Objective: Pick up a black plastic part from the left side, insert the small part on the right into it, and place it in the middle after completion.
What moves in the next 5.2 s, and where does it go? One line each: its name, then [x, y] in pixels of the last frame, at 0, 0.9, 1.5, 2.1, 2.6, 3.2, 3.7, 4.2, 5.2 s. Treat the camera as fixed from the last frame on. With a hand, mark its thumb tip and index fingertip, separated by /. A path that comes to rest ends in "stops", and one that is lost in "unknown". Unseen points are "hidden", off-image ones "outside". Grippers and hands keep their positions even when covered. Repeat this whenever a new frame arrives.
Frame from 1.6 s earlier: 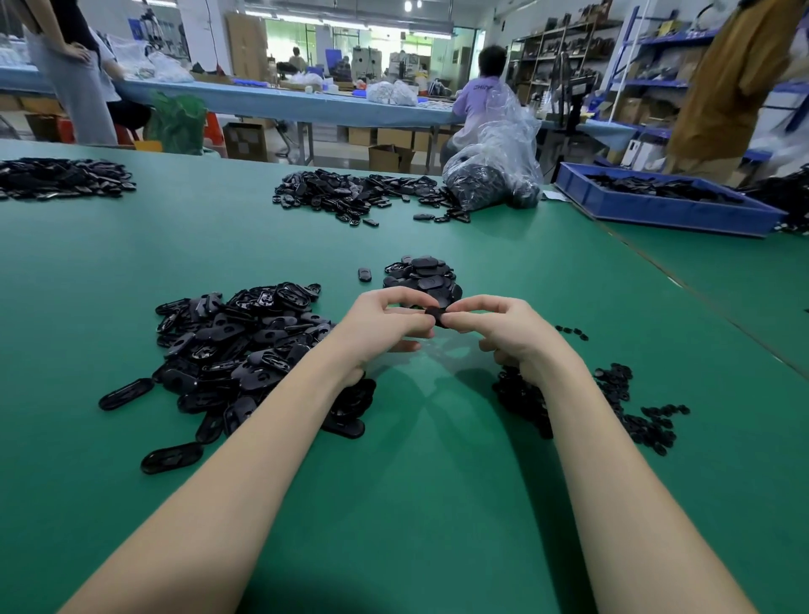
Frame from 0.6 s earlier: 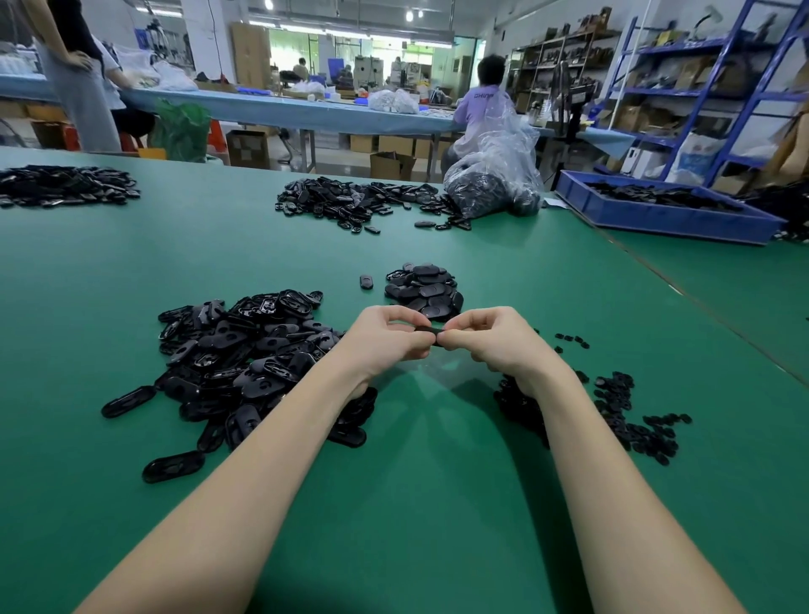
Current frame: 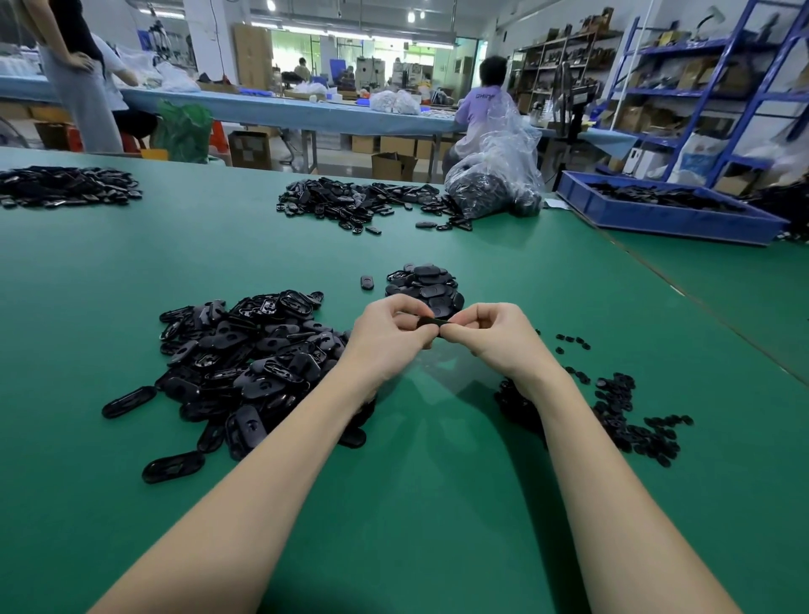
black oval plastic part: hidden hidden hidden [364, 335] [363, 335] [435, 329] [453, 334] [456, 341] [454, 342]
left hand: [433, 329]/[432, 317] [460, 289]/[450, 282] [442, 320]/[447, 319] [377, 353]/[360, 323] [371, 348]/[359, 321] [441, 348]/[451, 313] [442, 352]/[446, 334] [439, 352]/[450, 339] [438, 353]/[450, 340]
right hand: [440, 329]/[450, 331] [474, 324]/[473, 333] [457, 328]/[460, 336] [427, 355]/[431, 364] [428, 353]/[430, 360] [442, 322]/[441, 323] [486, 341]/[488, 352] [503, 381]/[512, 365] [484, 392]/[492, 387]

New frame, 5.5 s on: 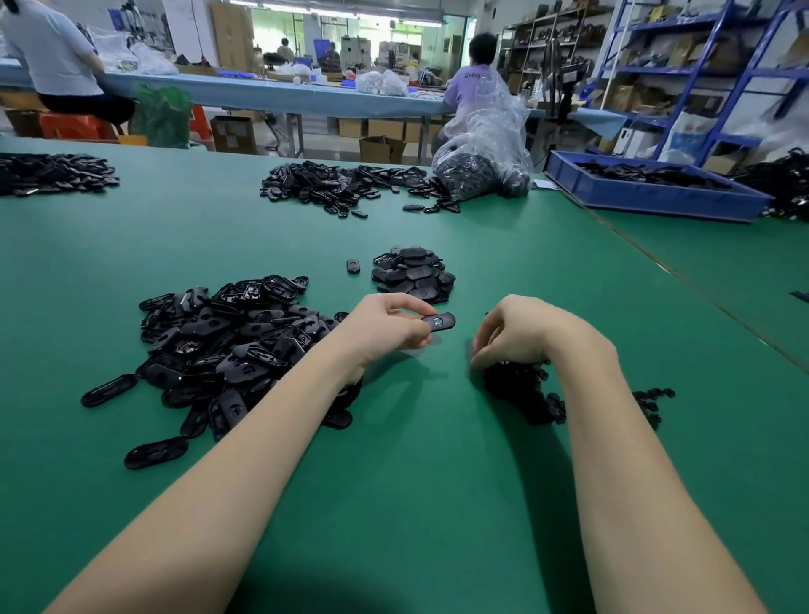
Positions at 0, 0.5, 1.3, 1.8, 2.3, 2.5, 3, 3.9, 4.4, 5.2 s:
black oval plastic part: [437, 323] [433, 314] [433, 309] [431, 308] [429, 310] [428, 309] [422, 316] [425, 307] [442, 265] hidden
left hand: [421, 334]/[433, 321] [420, 329]/[430, 311] [428, 325]/[438, 301] [430, 323]/[437, 300] [426, 324]/[436, 301] [421, 325]/[432, 305] [418, 331]/[425, 314] [418, 314]/[421, 301] [441, 267]/[437, 258] [399, 268]/[395, 278]
right hand: [470, 368]/[475, 360] [446, 306]/[444, 305] [445, 308]/[446, 308] [439, 312]/[443, 308] [437, 315]/[446, 311] [431, 311]/[441, 308] [431, 323]/[437, 317] [435, 306]/[440, 303] [460, 295]/[459, 304] [440, 308]/[438, 314]

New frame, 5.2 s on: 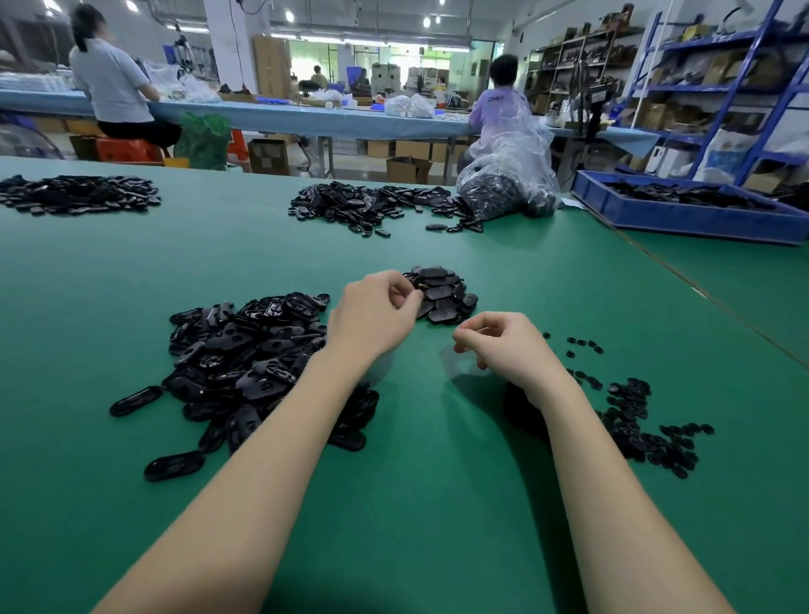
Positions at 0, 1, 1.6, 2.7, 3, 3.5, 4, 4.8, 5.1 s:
black oval plastic part: hidden hidden [443, 341] [440, 323] [437, 319] [438, 322] [438, 323] stops
left hand: [417, 290]/[413, 300] [417, 315]/[419, 319] [432, 337]/[447, 326] [436, 342]/[439, 317] [426, 335]/[435, 314] [431, 335]/[438, 318] stops
right hand: [458, 331]/[456, 337] [439, 350]/[439, 351] [508, 343]/[503, 335] [449, 331]/[451, 323] [451, 326]/[458, 322] [447, 324]/[451, 323] [437, 323]/[452, 326] [436, 330]/[445, 332] [438, 332]/[451, 333]

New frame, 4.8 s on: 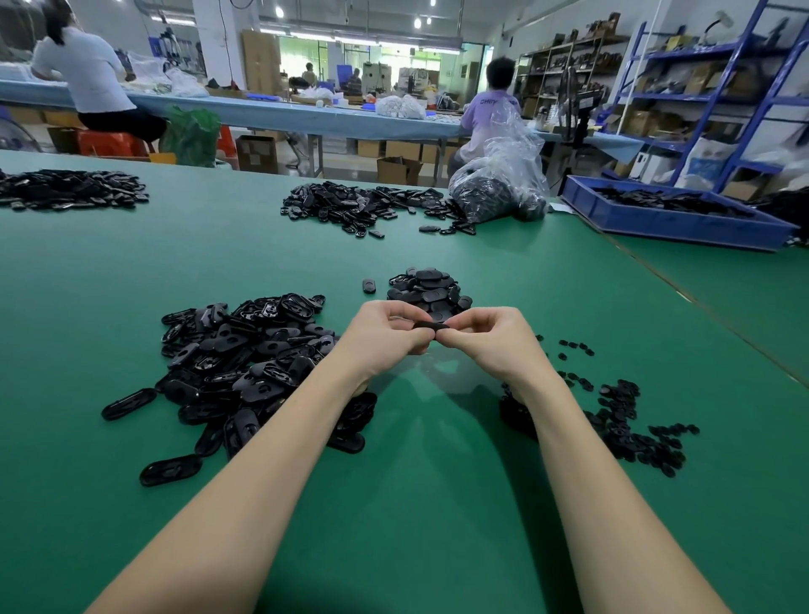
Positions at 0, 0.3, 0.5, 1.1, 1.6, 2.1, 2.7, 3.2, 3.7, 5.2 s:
black oval plastic part: [431, 325] [430, 326] [434, 325] [429, 283] hidden hidden hidden hidden hidden hidden
black oval plastic part: hidden hidden hidden hidden hidden hidden [397, 381] [440, 342] [444, 343] [447, 330]
left hand: [427, 336]/[430, 327] [430, 333]/[433, 324] [430, 333]/[434, 318] [421, 284]/[424, 278] [428, 299]/[432, 297] [404, 324]/[403, 331] [404, 324]/[408, 336] [443, 342]/[436, 339] [435, 351]/[440, 338] [444, 330]/[439, 328]
right hand: [435, 332]/[443, 334] [437, 334]/[449, 335] [445, 329]/[451, 326] [454, 338]/[452, 340] [452, 338]/[450, 342] [391, 371]/[393, 374] [403, 371]/[407, 369] [469, 341]/[470, 341] [500, 388]/[514, 369] [450, 331]/[455, 329]

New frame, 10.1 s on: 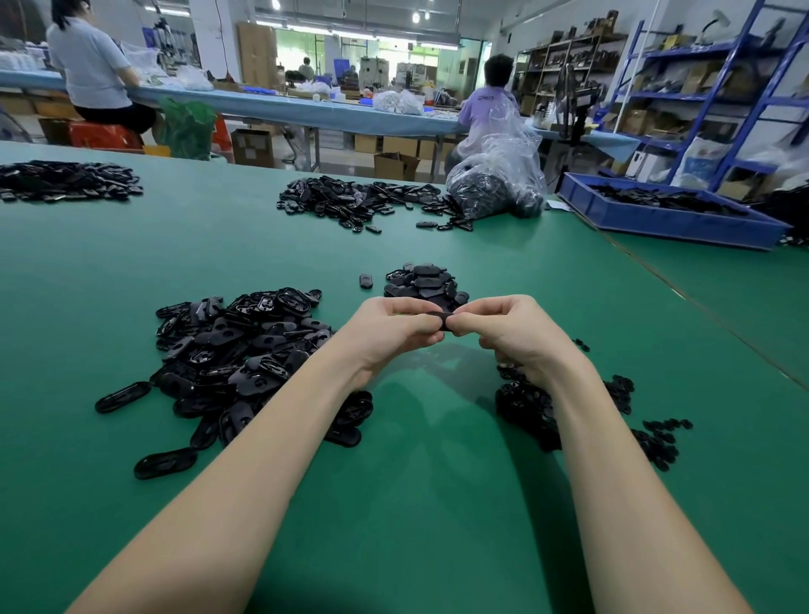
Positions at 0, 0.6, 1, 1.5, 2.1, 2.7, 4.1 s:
black oval plastic part: [442, 320] [436, 325] [433, 318] [425, 276] hidden hidden hidden
black oval plastic part: hidden hidden hidden hidden hidden [357, 380] [437, 348]
left hand: [439, 325]/[440, 316] [437, 337]/[437, 326] [435, 329]/[439, 315] [428, 279]/[429, 270] [426, 293]/[425, 293] [388, 298]/[394, 326] [422, 355]/[434, 346]
right hand: [445, 320]/[448, 321] [445, 332]/[454, 335] [442, 321]/[450, 324] [455, 326]/[453, 331] [445, 336]/[444, 341] [364, 374]/[369, 376] [493, 392]/[495, 385]

